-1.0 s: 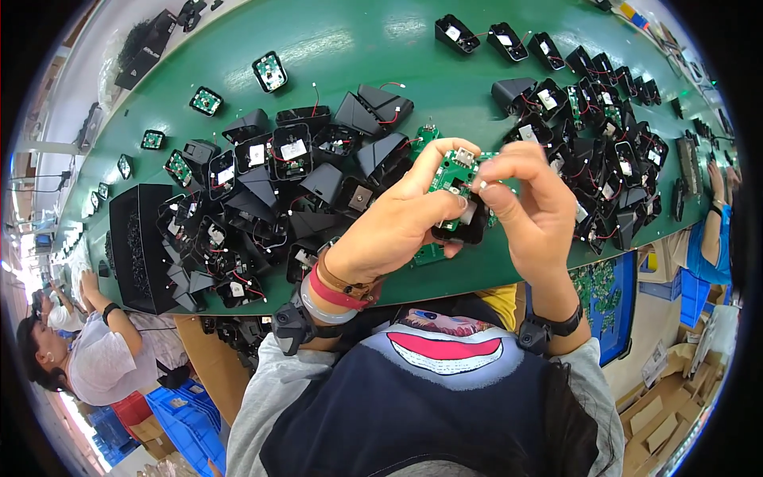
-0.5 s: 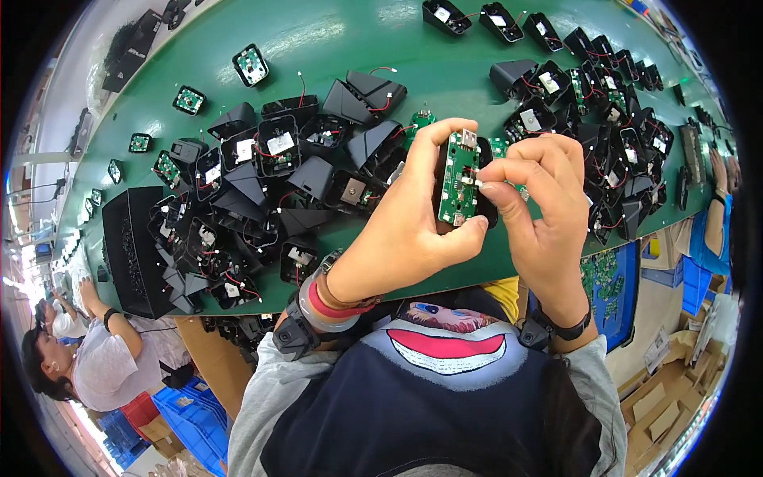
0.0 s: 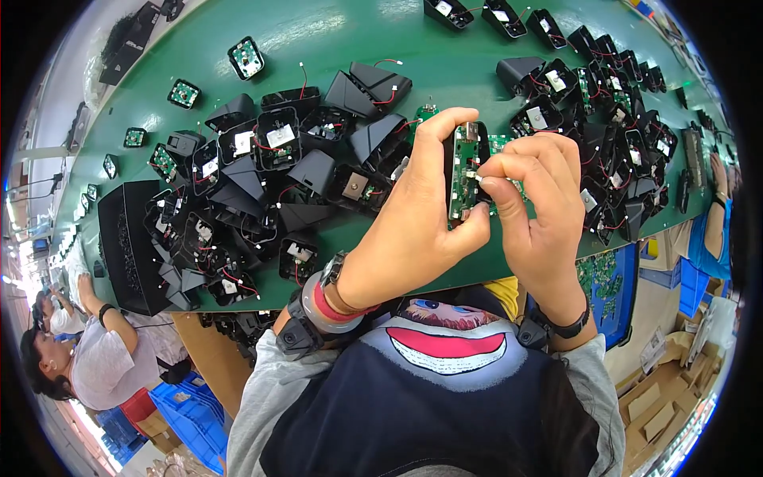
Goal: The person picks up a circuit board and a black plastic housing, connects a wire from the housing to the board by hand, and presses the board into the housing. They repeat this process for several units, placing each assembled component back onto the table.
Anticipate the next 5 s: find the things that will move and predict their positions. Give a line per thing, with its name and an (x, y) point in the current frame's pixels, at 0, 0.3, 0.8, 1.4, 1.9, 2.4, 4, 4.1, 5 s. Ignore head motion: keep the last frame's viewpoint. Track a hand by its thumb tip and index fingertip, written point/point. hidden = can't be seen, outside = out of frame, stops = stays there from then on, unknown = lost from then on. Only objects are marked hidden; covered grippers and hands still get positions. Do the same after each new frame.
green circuit board: (465, 173) (464, 175) (464, 180) (461, 179) (463, 186) (460, 184) (485, 197) (485, 197) (508, 203)
black plastic housing with wire: (475, 175) (474, 175) (466, 184) (456, 182) (469, 192) (465, 186) (494, 199) (496, 200) (490, 197)
left hand: (476, 209)/(468, 112) (476, 210)/(466, 114) (483, 205)/(465, 114) (473, 209)/(465, 128) (484, 217)/(475, 136) (485, 204)/(465, 121) (503, 231)/(490, 106) (508, 231)/(486, 98) (520, 257)/(497, 127)
right hand: (483, 182)/(494, 168) (486, 182)/(491, 168) (489, 183)/(493, 168) (489, 181)/(507, 146) (496, 187)/(507, 154) (490, 191)/(491, 170) (512, 197)/(512, 139) (511, 197)/(506, 140) (516, 159)/(511, 137)

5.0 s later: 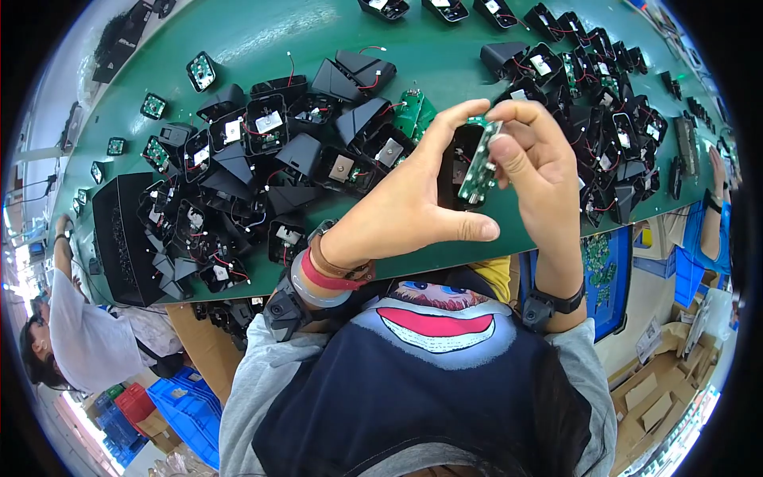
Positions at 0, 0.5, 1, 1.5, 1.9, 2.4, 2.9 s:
green circuit board: (480, 163) (470, 161) (465, 144) (293, 73) (251, 64) (184, 80) (184, 80)
black plastic housing with wire: (464, 161) (464, 161) (466, 147) (356, 87) (251, 64) (184, 80) (184, 80)
black plastic housing: (384, 6) (384, 6) (384, 6) (384, 6) (384, 6) (418, 8) (148, 73)
black plastic housing: (445, 7) (445, 7) (445, 7) (445, 7) (445, 7) outside outside
left hand: (504, 230)/(479, 107) (459, 175)/(461, 98) (456, 165)/(450, 82) (370, 117)/(354, 66) (256, 63)/(270, 28) (377, 21)/(426, 8) (285, 27)/outside
right hand: (497, 134)/(493, 115) (470, 137)/(463, 115) (479, 165)/(470, 109) (533, 188)/(531, 158) (502, 194)/(500, 190) (502, 193)/(500, 189) (506, 189)/(502, 181)

